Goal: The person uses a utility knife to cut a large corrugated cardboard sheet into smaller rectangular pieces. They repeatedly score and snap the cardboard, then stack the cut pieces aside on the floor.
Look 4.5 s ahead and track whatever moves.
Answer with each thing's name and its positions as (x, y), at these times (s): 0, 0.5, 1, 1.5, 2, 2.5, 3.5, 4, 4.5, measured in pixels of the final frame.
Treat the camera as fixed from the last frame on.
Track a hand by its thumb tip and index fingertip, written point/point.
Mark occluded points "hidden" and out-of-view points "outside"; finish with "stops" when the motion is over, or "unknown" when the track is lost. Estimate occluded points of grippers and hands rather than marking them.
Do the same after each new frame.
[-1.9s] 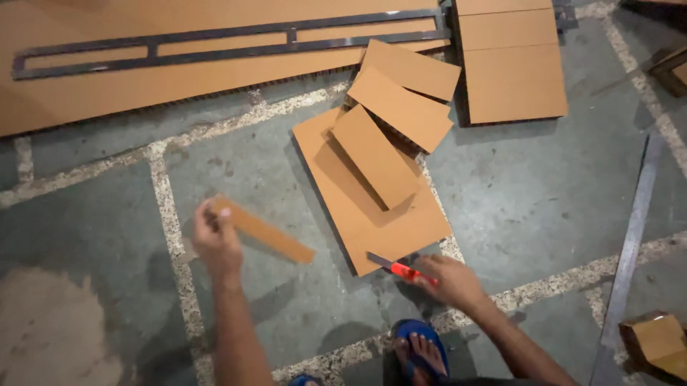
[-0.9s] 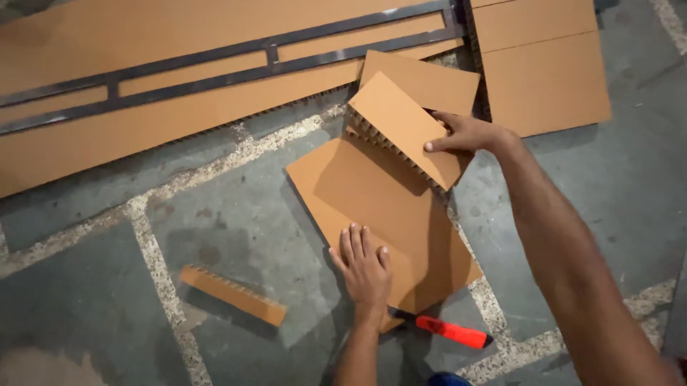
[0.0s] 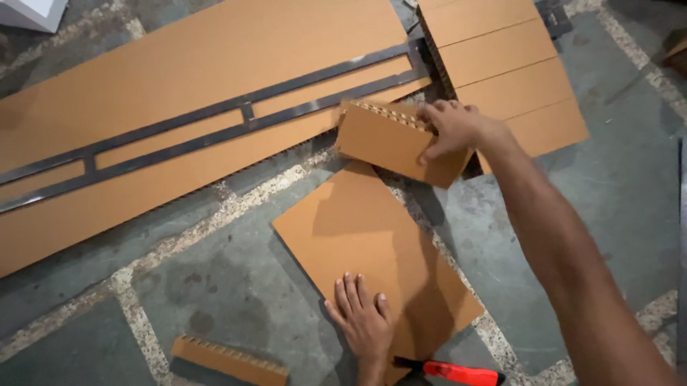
orange utility knife: (455, 372) (455, 372) (455, 372) (455, 372) (455, 372) (455, 372) (436, 356) (464, 325) (436, 312)
bunch of cardboard rectangles: (399, 142) (392, 157) (409, 353) hidden hidden hidden hidden hidden hidden
scored cardboard panel: (499, 75) (499, 75) (499, 75) (499, 75) (503, 75) (492, 175) (310, 349) (298, 342) (294, 352)
left hand: (380, 296)/(357, 277) (378, 294)/(356, 276) (376, 300)/(364, 281) (383, 299)/(361, 280) (380, 295)/(357, 277) (379, 307)/(353, 286) outside/(302, 350) (377, 326)/(355, 304) (376, 322)/(357, 297)
right hand: (427, 164)/(424, 117) (417, 196)/(415, 133) (482, 355)/(410, 294) (473, 138)/(485, 106) (485, 160)/(494, 136) (511, 288)/(506, 278) (460, 377)/(457, 355) (469, 359)/(475, 328) (452, 352)/(443, 323)

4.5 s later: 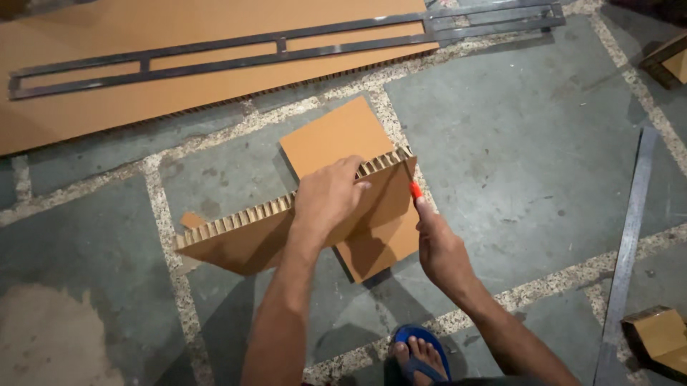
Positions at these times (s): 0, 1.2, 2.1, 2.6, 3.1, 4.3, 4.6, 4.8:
orange utility knife: (416, 193) (403, 216) (408, 183) (403, 176) (404, 228) (409, 182) (402, 176) (403, 190)
scored cardboard panel: (295, 220) (292, 211) (341, 194) (341, 193) (336, 194) (368, 183) stops
left hand: (369, 181)/(357, 162) (362, 170)/(349, 150) (377, 175)/(359, 161) (376, 175)/(359, 159) (375, 176)/(357, 156) (379, 175)/(364, 160) stops
right hand: (424, 229)/(421, 197) (418, 246)/(409, 216) (415, 221)/(415, 187) (411, 216)/(409, 181) (416, 268)/(410, 231) (416, 220)/(416, 185) (411, 218)/(409, 182) (408, 228)/(406, 190)

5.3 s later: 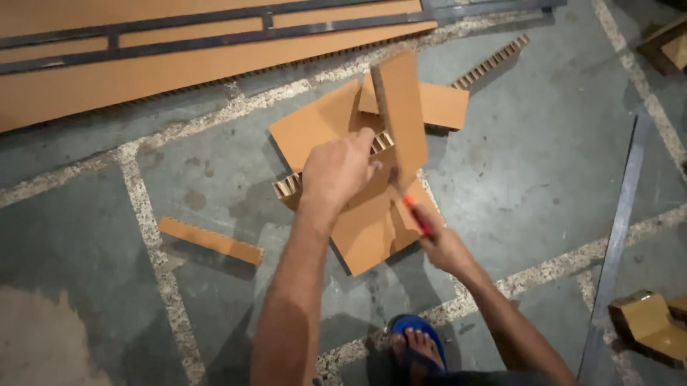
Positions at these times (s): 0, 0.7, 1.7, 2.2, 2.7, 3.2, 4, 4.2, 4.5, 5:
orange utility knife: (416, 214) (410, 199) (413, 173) (405, 211) (418, 218) (433, 227) stops
scored cardboard panel: (341, 184) (379, 175) (401, 163) (363, 171) (385, 211) (387, 122) (468, 103) (475, 111) (478, 137) (440, 96)
small cardboard rectangle: (421, 105) (421, 105) (421, 105) (421, 105) (421, 105) (421, 105) (421, 105) (421, 105) (421, 105) (409, 24)
small cardboard rectangle: (400, 113) (454, 53) (454, 53) (454, 53) (454, 53) (454, 53) (477, 45) (501, 56) (496, 112) hidden
small cardboard rectangle: hidden hidden hidden (414, 118) (396, 102) (396, 102) (421, 75) (433, 79) (445, 97) (415, 78)
left hand: (380, 163)/(363, 144) (367, 183)/(351, 164) (391, 173)/(374, 154) (370, 163)/(350, 143) (374, 178)/(365, 166) (379, 169)/(367, 150) (383, 176)/(367, 158) (385, 176)/(369, 157) stops
right hand: (427, 230)/(422, 195) (412, 233)/(420, 202) (415, 213)/(420, 179) (419, 245)/(413, 210) (405, 234)/(412, 198) (387, 129)/(417, 95) (452, 91)/(439, 45) (459, 115)/(460, 60) (462, 145)/(470, 94) (425, 83)/(432, 55)

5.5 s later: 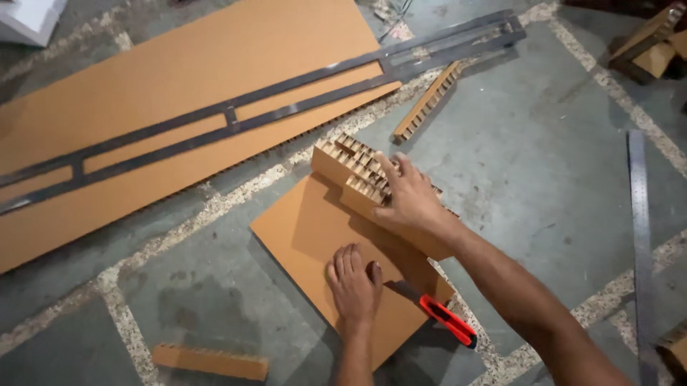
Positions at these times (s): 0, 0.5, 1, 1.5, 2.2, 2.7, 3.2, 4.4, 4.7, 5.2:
orange utility knife: (442, 316) (442, 316) (442, 316) (442, 316) (442, 316) (440, 286) (420, 325) (435, 320) (431, 290) (423, 291)
scored cardboard panel: (392, 214) (452, 231) (454, 239) (425, 307) hidden hidden hidden hidden hidden hidden
plain cardboard panel: (349, 263) (349, 263) (349, 263) (349, 263) (349, 263) (351, 254) (350, 289) (293, 344) (305, 324) (304, 329)
small cardboard rectangle: (376, 161) (436, 184) (439, 194) (432, 265) hidden hidden hidden hidden hidden hidden
small cardboard rectangle: (349, 172) (408, 201) (411, 210) (387, 308) hidden hidden hidden hidden hidden hidden
left hand: (375, 263)/(355, 245) (375, 263)/(356, 246) (374, 265)/(352, 245) (369, 267)/(356, 248) (372, 267)/(354, 249) (336, 315)/(303, 314) (308, 324)/(290, 324) (363, 315)/(343, 296) (378, 295)/(359, 278) (373, 293)/(355, 272)
right hand: (375, 217)/(381, 155) (428, 237)/(447, 178) (439, 250)/(449, 192) (448, 324)/(425, 247) (449, 250)/(447, 223) (450, 303)/(450, 279) (425, 336)/(422, 327) (436, 333)/(440, 300) (438, 316)/(435, 286) (439, 317)/(428, 286)

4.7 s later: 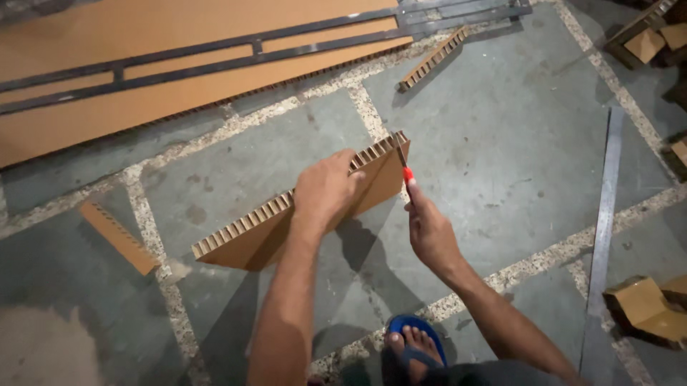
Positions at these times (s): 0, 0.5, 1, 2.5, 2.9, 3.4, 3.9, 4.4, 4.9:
orange utility knife: (409, 178) (402, 176) (398, 195) (390, 184) (385, 178) (382, 188) (389, 226) (440, 182) (395, 190)
plain cardboard panel: (301, 209) (301, 209) (296, 207) (322, 190) (320, 191) (315, 196) (319, 197) (313, 207) (348, 193)
left hand: (365, 174)/(351, 162) (361, 175)/(348, 160) (358, 174)/(344, 162) (353, 177)/(341, 159) (355, 177)/(341, 163) (355, 182)/(339, 169) (352, 179)/(336, 166) (308, 208)/(296, 193) (348, 192)/(335, 179)
right hand: (414, 213)/(413, 180) (414, 213)/(408, 178) (409, 232)/(403, 199) (400, 215)/(399, 184) (396, 213)/(393, 179) (395, 221)/(389, 188) (404, 258)/(393, 223) (437, 212)/(449, 176) (403, 220)/(403, 186)

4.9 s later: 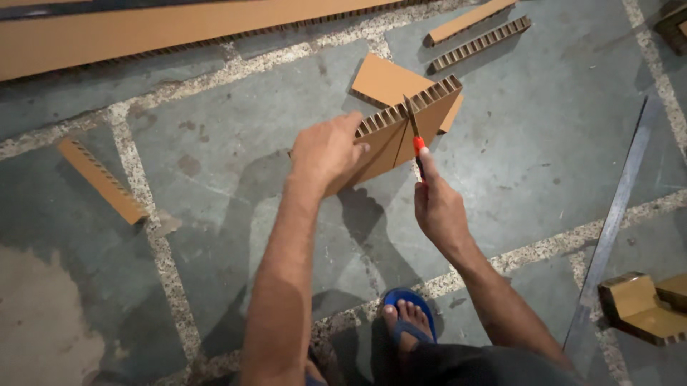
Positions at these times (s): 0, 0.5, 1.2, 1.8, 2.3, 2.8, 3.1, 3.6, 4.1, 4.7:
orange utility knife: (420, 150) (408, 152) (443, 163) (408, 152) (405, 148) (394, 195) (407, 197) (405, 221) stops
plain cardboard panel: (376, 145) (375, 143) (360, 158) (392, 135) (394, 137) (368, 149) (331, 156) (378, 130) (384, 112) (302, 186)
small cardboard rectangle: hidden hidden (421, 44) (421, 44) (421, 44) (421, 44) (421, 44) (421, 44) (425, 45) (399, 103)
small cardboard rectangle: hidden hidden hidden hidden hidden (413, 129) (380, 79) (380, 79) hidden hidden
left hand: (366, 146)/(353, 130) (364, 146)/(350, 129) (367, 149)/(355, 129) (372, 146)/(362, 127) (371, 148)/(361, 129) (361, 148)/(350, 129) (313, 147)/(300, 131) (324, 123)/(321, 113) (378, 128)/(357, 116) (300, 196)/(295, 188)
right hand: (419, 184)/(427, 147) (412, 191)/(412, 154) (439, 192)/(449, 154) (414, 189)/(418, 154) (409, 186)/(412, 149) (407, 228)/(400, 196) (404, 211)/(407, 178) (413, 149)/(426, 118) (432, 81)/(454, 53) (413, 129)/(427, 92)

